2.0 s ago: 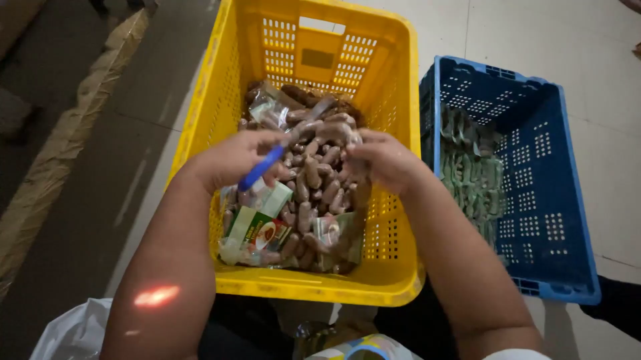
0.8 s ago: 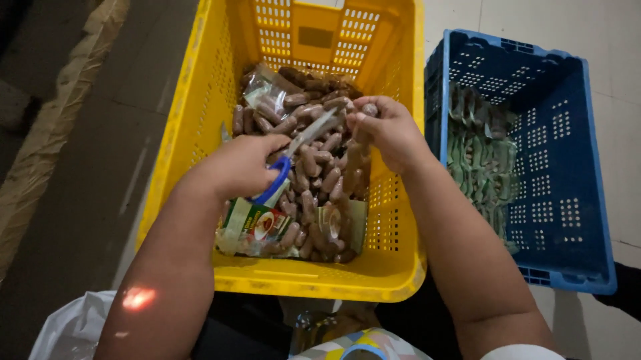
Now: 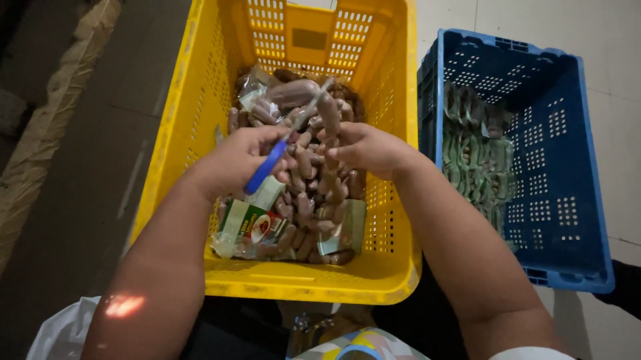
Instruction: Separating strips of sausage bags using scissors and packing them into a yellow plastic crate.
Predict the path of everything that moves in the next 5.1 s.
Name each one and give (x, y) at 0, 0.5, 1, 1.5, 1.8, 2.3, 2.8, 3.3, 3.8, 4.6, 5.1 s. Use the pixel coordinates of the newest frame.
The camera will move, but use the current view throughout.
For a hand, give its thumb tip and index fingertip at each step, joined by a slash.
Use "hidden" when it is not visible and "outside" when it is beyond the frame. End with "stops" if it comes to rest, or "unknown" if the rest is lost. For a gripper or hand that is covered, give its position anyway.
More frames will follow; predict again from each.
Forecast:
blue-handled scissors: (288, 136) (293, 156) (286, 151) (303, 169) (285, 134) (294, 156) (294, 156) (303, 169) (293, 148) (282, 153) (288, 152)
string of linked sausages: (334, 165) (342, 165) (347, 169) (341, 169) (333, 152) (342, 154) (343, 153) (345, 145) (331, 140) (342, 133) (325, 135)
left hand: (288, 168)/(295, 136) (281, 184)/(295, 160) (272, 174)/(287, 149) (291, 190)/(306, 158) (277, 172)/(293, 140) (283, 178)/(292, 151) (281, 187)/(298, 154) (293, 184)/(300, 154) (281, 173)/(297, 148) (274, 185)/(291, 157) (275, 183)/(292, 150)
right hand: (329, 154)/(322, 140) (337, 136)/(335, 121) (345, 127)/(345, 110) (348, 101)/(350, 93) (331, 150)/(323, 136) (330, 138)/(329, 127) (331, 140)/(328, 133) (336, 112)/(347, 102) (325, 152)/(322, 124) (345, 105)/(338, 117) (313, 145)/(324, 147)

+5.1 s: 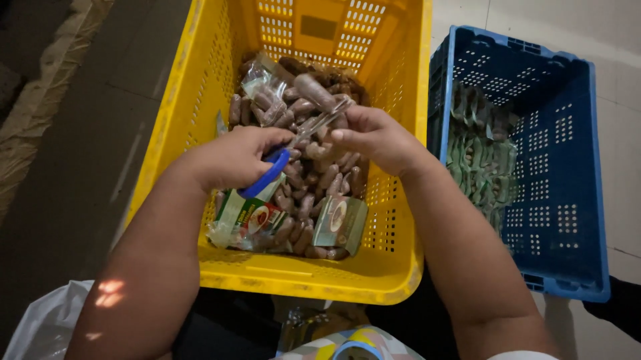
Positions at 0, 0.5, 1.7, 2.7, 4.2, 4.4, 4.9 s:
blue-handled scissors: (292, 144) (285, 144) (245, 97) (251, 108) (300, 153) (294, 146) (315, 165)
string of linked sausages: (333, 128) (348, 125) hidden hidden hidden hidden hidden
string of linked sausages: hidden hidden (315, 116) (361, 80) (354, 156) (364, 153) (358, 153)
left hand: (278, 175)/(296, 142) (271, 165)/(283, 132) (239, 121)/(231, 98) (246, 138)/(236, 113) (287, 191)/(309, 160) (280, 170)/(297, 138) (300, 180)/(317, 152)
right hand: (320, 139)/(330, 141) (354, 103)/(357, 92) (314, 108)/(315, 107) (383, 4)/(381, 20) (352, 133)/(345, 140) (370, 102)/(354, 94) (366, 98)/(355, 87)

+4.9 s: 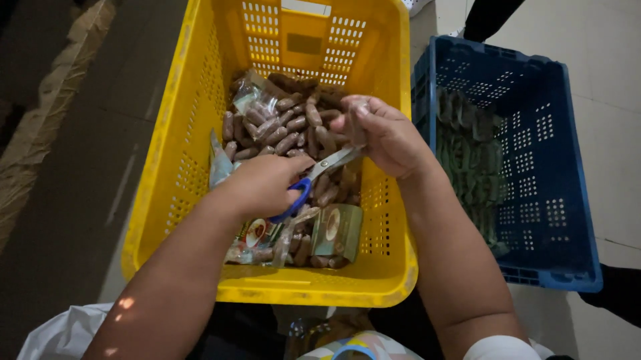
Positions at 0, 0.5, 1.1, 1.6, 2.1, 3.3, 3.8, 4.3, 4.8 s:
blue-handled scissors: (311, 176) (294, 157) (299, 170) (297, 152) (286, 150) (289, 152) (306, 174) (298, 161) (262, 113)
string of linked sausages: (353, 162) (335, 164) (342, 152) (336, 147) (354, 148) (349, 153) (348, 154) (350, 158) (339, 178)
left hand: (297, 191)/(312, 163) (280, 187)/(297, 150) (287, 188)/(295, 154) (290, 185)/(300, 148) (271, 175)/(284, 141) (277, 179)/(290, 144) (293, 189)/(303, 160) (290, 184)/(298, 151) (267, 143)/(265, 109)
right hand: (356, 109)/(345, 99) (326, 141)/(328, 138) (349, 121)/(347, 105) (333, 142)/(324, 122) (351, 118)/(350, 101) (345, 123)/(342, 114) (346, 117)/(341, 106) (335, 145)/(333, 105) (353, 115)/(358, 95)

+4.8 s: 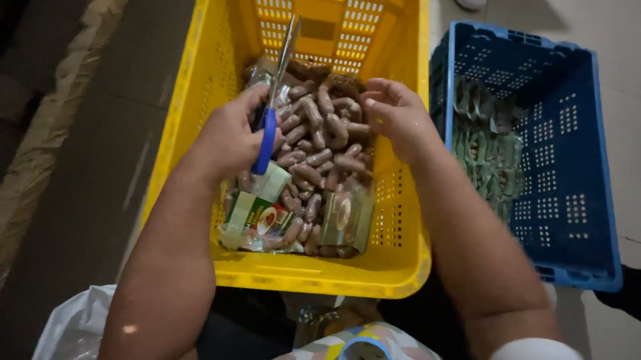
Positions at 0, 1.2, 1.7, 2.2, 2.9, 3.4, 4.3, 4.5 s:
blue-handled scissors: (273, 100) (266, 109) (253, 91) (231, 74) (249, 85) (251, 87) (247, 85) (251, 90)
long sausage string with loose casing end: hidden (328, 113) (354, 49) (323, 102) (310, 157) (315, 139) (327, 170) (331, 171)
left hand: (278, 131)/(277, 96) (261, 132)/(259, 103) (250, 112)/(244, 82) (237, 99)/(228, 74) (248, 109)/(238, 82) (252, 114)/(242, 87) (247, 110)/(240, 84) (253, 114)/(242, 88)
right hand: (367, 104)/(373, 83) (317, 114)/(321, 100) outside outside (296, 118)/(300, 107) (324, 80)/(322, 89) (382, 207)/(363, 191) (352, 156)/(354, 153)

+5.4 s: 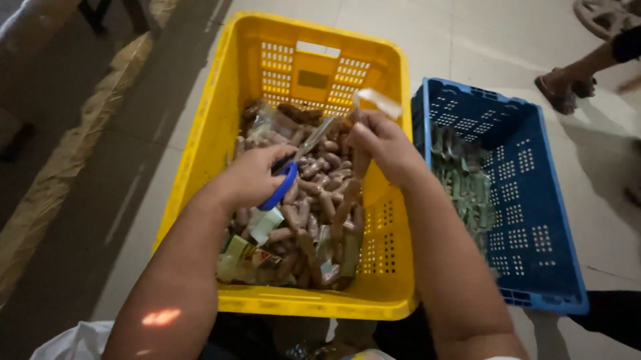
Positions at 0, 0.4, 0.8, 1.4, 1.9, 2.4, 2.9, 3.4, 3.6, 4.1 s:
blue-handled scissors: (296, 160) (313, 171) (309, 176) (313, 179) (308, 185) (315, 192) (305, 166) (302, 181) (305, 179) (310, 181)
long sausage string with loose casing end: (349, 195) (351, 189) (344, 197) (345, 202) (339, 200) (338, 206) (343, 202) (353, 198) (355, 199) (351, 205)
left hand: (284, 181)/(296, 155) (305, 195)/(315, 160) (298, 195)/(312, 159) (301, 199)/(314, 165) (298, 204)/(304, 175) (307, 210)/(310, 180) (299, 198)/(313, 164) (297, 208)/(306, 180) (296, 206)/(308, 175) (302, 203)/(316, 174)
right hand: (353, 127)/(353, 136) (353, 150)/(346, 145) (348, 160)/(346, 162) (350, 163)/(344, 158) (353, 134)/(355, 126) (344, 149)/(344, 137) (339, 181)/(327, 159) (357, 147)/(343, 136) (361, 147)/(346, 135) (353, 160)/(346, 166)

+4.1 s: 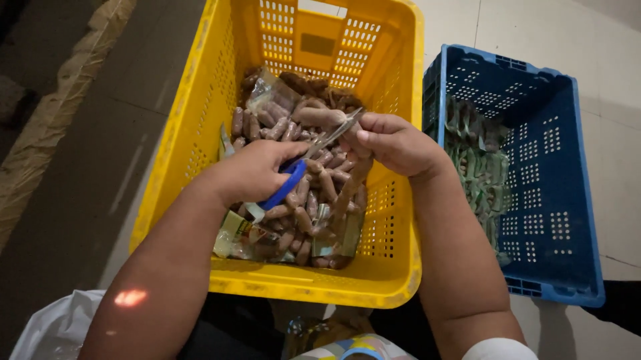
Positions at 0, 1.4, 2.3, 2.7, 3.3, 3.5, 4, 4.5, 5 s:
blue-handled scissors: (306, 156) (306, 152) (314, 165) (295, 132) (302, 153) (307, 155) (306, 159) (299, 146) (313, 170)
long sausage string with loose casing end: (352, 184) (351, 176) (352, 178) (354, 169) (352, 168) (354, 173) (349, 173) (352, 166) (346, 168)
left hand: (296, 180)/(314, 149) (286, 176)/(306, 144) (299, 181)/(313, 154) (287, 169)/(298, 127) (290, 188)/(304, 151) (299, 187)/(309, 148) (297, 183)/(309, 149) (286, 178)/(300, 142) (301, 185)/(314, 154)
right hand: (356, 134)/(347, 140) (342, 139)/(346, 139) (366, 103)/(350, 101) (343, 146)/(333, 138) (354, 125)/(348, 114) (344, 142)/(340, 134) (343, 142)/(336, 130) (353, 122)/(352, 101) (351, 121)/(351, 97)

